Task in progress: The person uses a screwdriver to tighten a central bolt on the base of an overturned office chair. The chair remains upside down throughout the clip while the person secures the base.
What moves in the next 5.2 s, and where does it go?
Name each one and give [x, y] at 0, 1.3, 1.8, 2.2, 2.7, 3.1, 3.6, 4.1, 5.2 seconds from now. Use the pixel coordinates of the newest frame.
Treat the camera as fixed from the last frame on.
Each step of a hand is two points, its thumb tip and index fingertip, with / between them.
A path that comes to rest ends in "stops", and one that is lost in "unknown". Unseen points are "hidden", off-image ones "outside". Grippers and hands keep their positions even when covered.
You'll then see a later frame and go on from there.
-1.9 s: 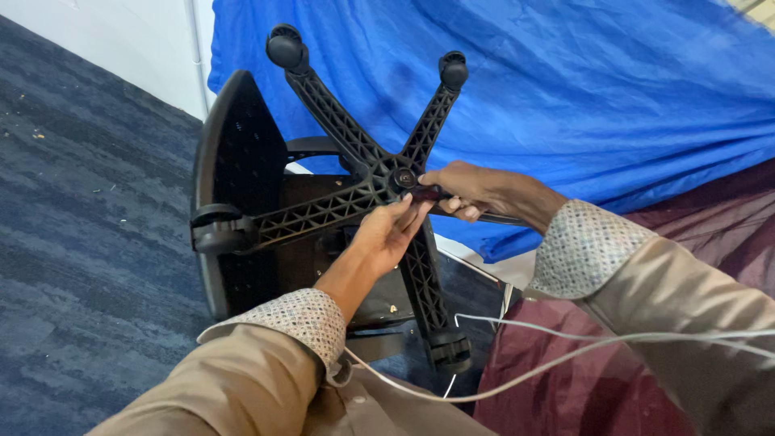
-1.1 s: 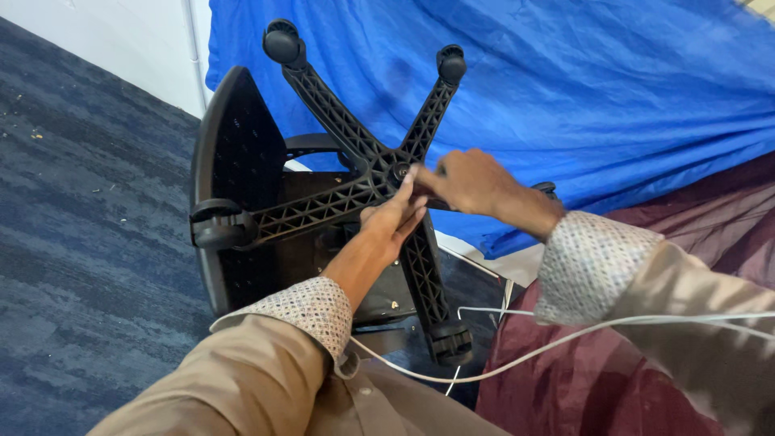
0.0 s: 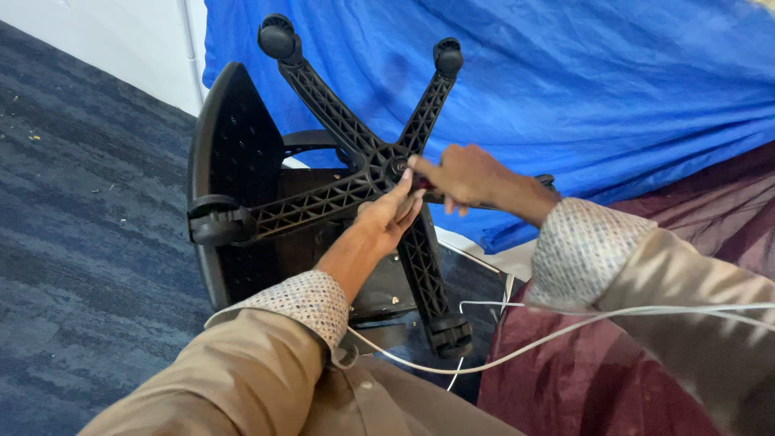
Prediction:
dark-handled screwdriver: [424, 188] [420, 185] [428, 181] [468, 159] [453, 162] [439, 162] [437, 173] [418, 191] [423, 188]
left hand: [410, 174]/[410, 188] [409, 175]/[410, 193] [410, 172]/[409, 192] [393, 204]/[394, 195] [379, 205]/[390, 193] [376, 195]/[380, 189] [396, 195]/[400, 208] [404, 190]/[416, 194] [413, 182]/[419, 198]
right hand: [420, 165]/[445, 198] [416, 202]/[435, 181] [416, 190]/[433, 183] [470, 149]/[481, 156] [452, 152]/[466, 164] [434, 156]/[453, 166] [438, 182]/[442, 169] [416, 187]/[439, 204] [425, 207]/[444, 189]

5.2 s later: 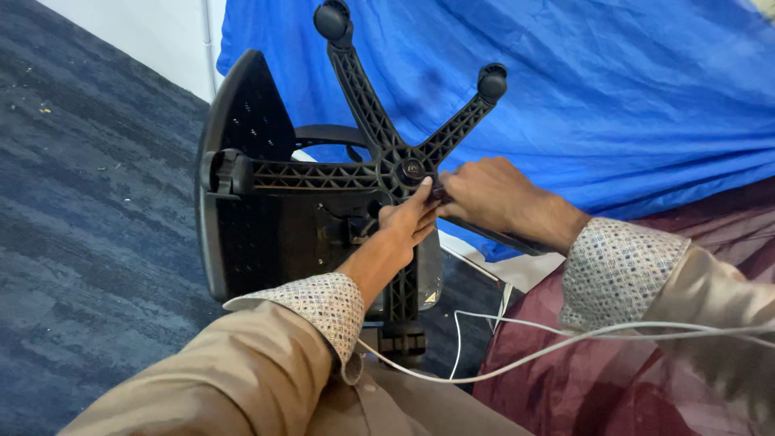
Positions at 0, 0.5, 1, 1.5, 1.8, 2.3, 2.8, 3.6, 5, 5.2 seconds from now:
dark-handled screwdriver: [441, 193] [444, 188] [453, 190] [450, 188] [450, 196] [444, 189] [448, 179] [440, 177] [449, 183] [445, 185]
left hand: [430, 186]/[434, 202] [434, 186]/[433, 203] [429, 189]/[433, 192] [425, 189]/[414, 202] [446, 210]/[446, 186] [450, 212]/[447, 187] [442, 200]/[434, 176] [447, 206]/[435, 178] [442, 201]/[433, 183] [446, 208]/[442, 183]
right hand: [442, 212]/[462, 195] [436, 185]/[443, 178] [457, 172]/[459, 175] [456, 181]/[467, 179] [456, 168]/[475, 202] [460, 189]/[474, 166] [453, 184]/[460, 156] [443, 164]/[471, 167] [451, 177]/[468, 151] [452, 184]/[467, 167]

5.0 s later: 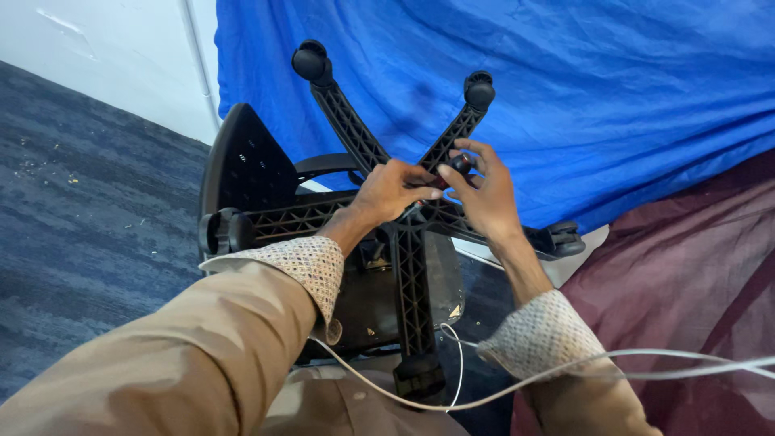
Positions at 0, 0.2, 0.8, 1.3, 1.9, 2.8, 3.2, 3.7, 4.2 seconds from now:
dark-handled screwdriver: [443, 176] [440, 179] [436, 178] [437, 171] [429, 154] [410, 152] [417, 160] [441, 164] [449, 171]
black five-leg office chair base: [408, 196] [408, 196] [408, 196] [408, 196] [408, 196] [408, 196] [408, 196] [411, 180] [418, 172]
left hand: [440, 195]/[431, 181] [444, 199]/[438, 178] [441, 199]/[435, 180] [432, 187]/[431, 176] [425, 177]/[423, 171] [426, 179]/[410, 164] [422, 186]/[420, 168] [433, 282]/[408, 279] [393, 258]/[393, 258]
right hand: [441, 167]/[456, 143] [445, 176]/[458, 159] [439, 173]/[457, 158] [440, 169]/[447, 145] [430, 159]/[435, 131] [401, 147]/[425, 132] [415, 169]/[411, 135] [426, 169]/[438, 152] [435, 183]/[440, 164]

